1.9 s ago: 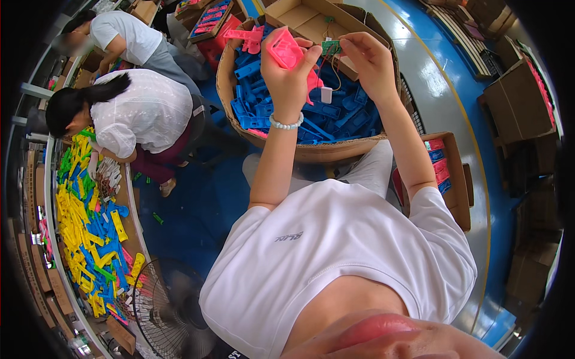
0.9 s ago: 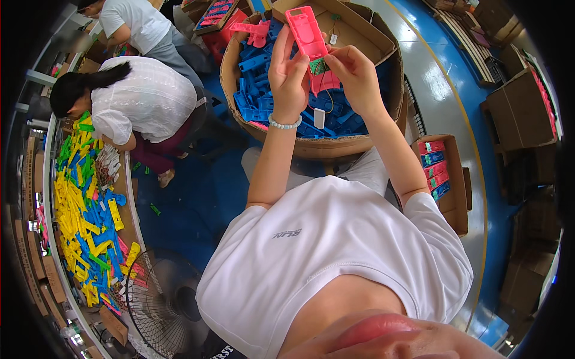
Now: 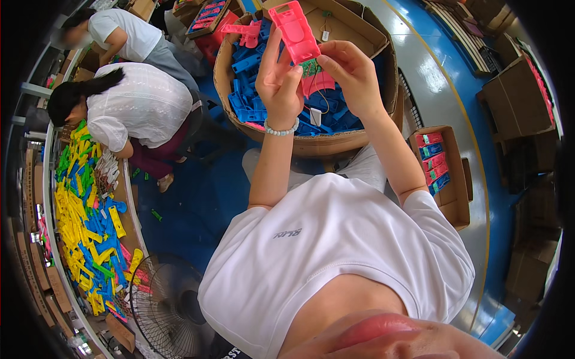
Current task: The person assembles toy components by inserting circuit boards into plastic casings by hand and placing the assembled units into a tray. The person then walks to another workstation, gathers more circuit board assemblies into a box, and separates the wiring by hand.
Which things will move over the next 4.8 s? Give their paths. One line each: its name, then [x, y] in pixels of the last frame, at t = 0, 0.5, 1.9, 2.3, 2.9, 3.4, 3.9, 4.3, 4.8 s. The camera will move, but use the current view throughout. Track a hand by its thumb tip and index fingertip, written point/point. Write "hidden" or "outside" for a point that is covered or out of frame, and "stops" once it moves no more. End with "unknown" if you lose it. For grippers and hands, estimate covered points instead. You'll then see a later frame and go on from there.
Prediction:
pink plastic casing: [301, 44] [302, 48] [283, 41] [271, 37] [278, 50] [276, 50] [268, 58] [265, 55] [287, 65]
green circuit board with wired battery: [310, 67] [311, 68] [287, 54] [280, 51] [284, 68] [285, 68] [271, 68] [273, 67] [292, 85]
left hand: [300, 68]/[278, 27] [300, 70]/[288, 27] [277, 43]/[262, 7] [269, 40]/[245, 18] [282, 53]/[270, 28] [283, 52]/[264, 22] [258, 49]/[238, 23] [268, 46]/[236, 21] [285, 64]/[267, 28]
right hand: [321, 57]/[321, 51] [321, 60]/[326, 52] [330, 67]/[328, 50] [305, 104]/[310, 82] [300, 120]/[297, 110] [295, 140]/[289, 131] [305, 130]/[295, 120] [294, 140]/[286, 132] [358, 112]/[346, 95]

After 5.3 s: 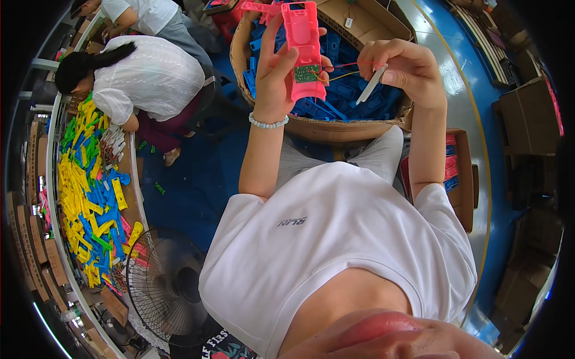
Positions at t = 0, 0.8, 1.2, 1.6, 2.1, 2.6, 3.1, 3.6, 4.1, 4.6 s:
pink plastic casing: [305, 50] [329, 77] [343, 80] [358, 74] [344, 63] [342, 59] [381, 77] [422, 126] [459, 208] [453, 195]
green circuit board with wired battery: [306, 74] [325, 103] [333, 108] [347, 109] [335, 93] [336, 79] [350, 88] [400, 137] [450, 211] [448, 207]
left hand: [293, 46]/[281, 10] [324, 74]/[319, 37] [324, 67]/[334, 33] [343, 70]/[342, 32] [333, 62]/[319, 30] [330, 51]/[330, 30] [352, 58]/[347, 42] [407, 122]/[407, 114] [397, 123]/[401, 118] [359, 107]/[361, 97]
right hand: [387, 78]/[382, 69] [349, 39]/[347, 30] [359, 45]/[350, 24] [354, 41]/[350, 30] [351, 59]/[339, 45] [358, 82]/[358, 66] [363, 102]/[366, 99] [391, 150]/[404, 140] [446, 204]/[447, 214] [450, 178]/[451, 178]

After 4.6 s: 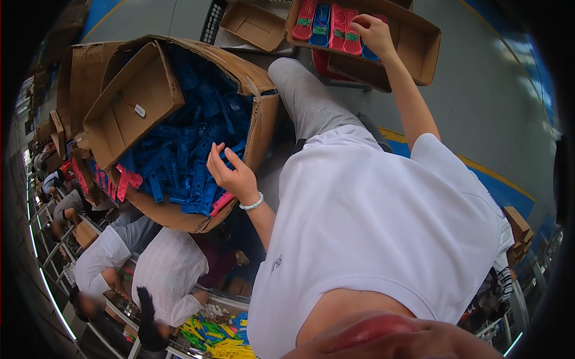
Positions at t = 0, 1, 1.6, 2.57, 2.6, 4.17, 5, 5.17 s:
right hand: [352, 23]/[352, 20] [301, 23]/[300, 20] [302, 25]/[302, 20] [303, 38]/[297, 32] [302, 38]/[296, 32] [325, 31]/[338, 12] [335, 37]/[334, 32] [334, 38]/[334, 33]

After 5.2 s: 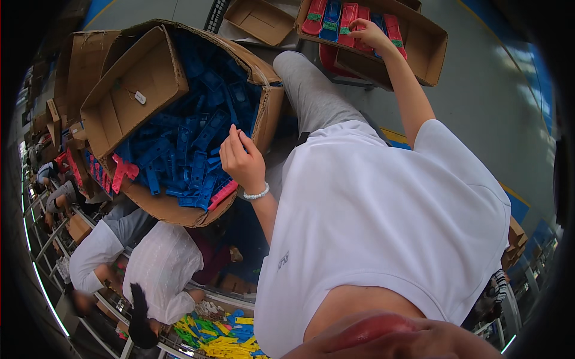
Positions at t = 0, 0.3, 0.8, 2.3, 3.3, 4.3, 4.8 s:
right hand: [348, 35]/[349, 31] [347, 34]/[350, 30] [353, 44]/[349, 38] [339, 33]/[336, 29] [365, 39]/[366, 33] [357, 8]/outside [387, 38]/[385, 32]

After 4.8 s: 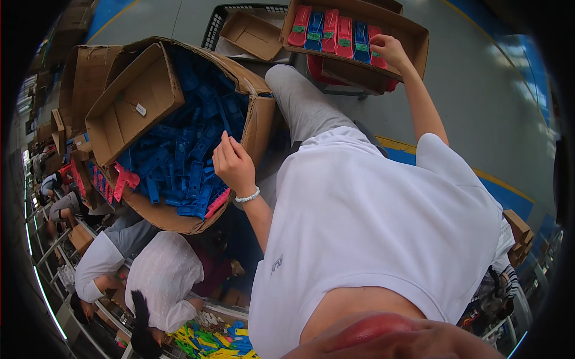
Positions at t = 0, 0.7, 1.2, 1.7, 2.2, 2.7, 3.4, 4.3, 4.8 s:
green circuit board with wired battery: [121, 95] [121, 95] [121, 95] [121, 95] [121, 95] [112, 99] [132, 162] [155, 215] [161, 223]
blue plastic casing: hidden hidden hidden [151, 164] [151, 164] [151, 164] [139, 177] [137, 237] [142, 245]
left hand: [231, 138]/[226, 131] [231, 139]/[225, 133] [231, 139]/[225, 132] [231, 152]/[223, 146] [213, 173]/[203, 170] [182, 183]/[178, 177] [150, 175]/[140, 181] [155, 236]/[139, 234] [158, 241]/[146, 243]
right hand: [371, 43]/[369, 38] [362, 52]/[363, 45] [365, 59]/[371, 60] [377, 45]/[379, 35] [128, 90]/[132, 79] [112, 96]/[109, 95] [126, 152]/[125, 152] [148, 213]/[146, 206] [156, 221]/[150, 214]

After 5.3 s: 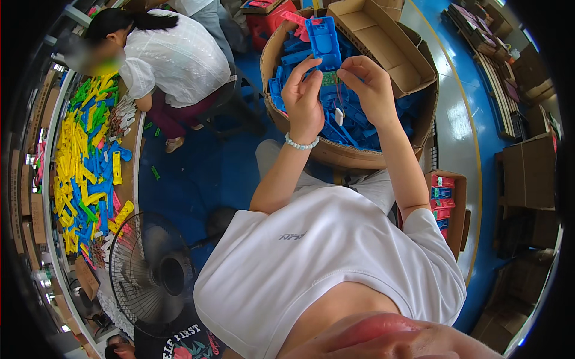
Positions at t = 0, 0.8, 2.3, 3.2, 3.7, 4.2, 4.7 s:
green circuit board with wired battery: [329, 78] [249, 107] [311, 104] [333, 125] [345, 120] [344, 101] [360, 115]
blue plastic casing: [325, 56] [234, 92] [308, 82] [335, 97] [351, 94] [344, 83] [360, 98]
left hand: [320, 74]/[318, 60] [229, 94]/[237, 73] [298, 76]/[312, 64] [324, 92]/[344, 85] [334, 98]/[327, 77] [331, 73]/[345, 59] [349, 86]/[359, 75]
right hand: [341, 74]/[343, 68] [280, 86]/[278, 84] [326, 49]/[322, 42] [336, 69]/[331, 62] [356, 88]/[355, 65] [371, 83]/[368, 65] [359, 143]/[364, 129]

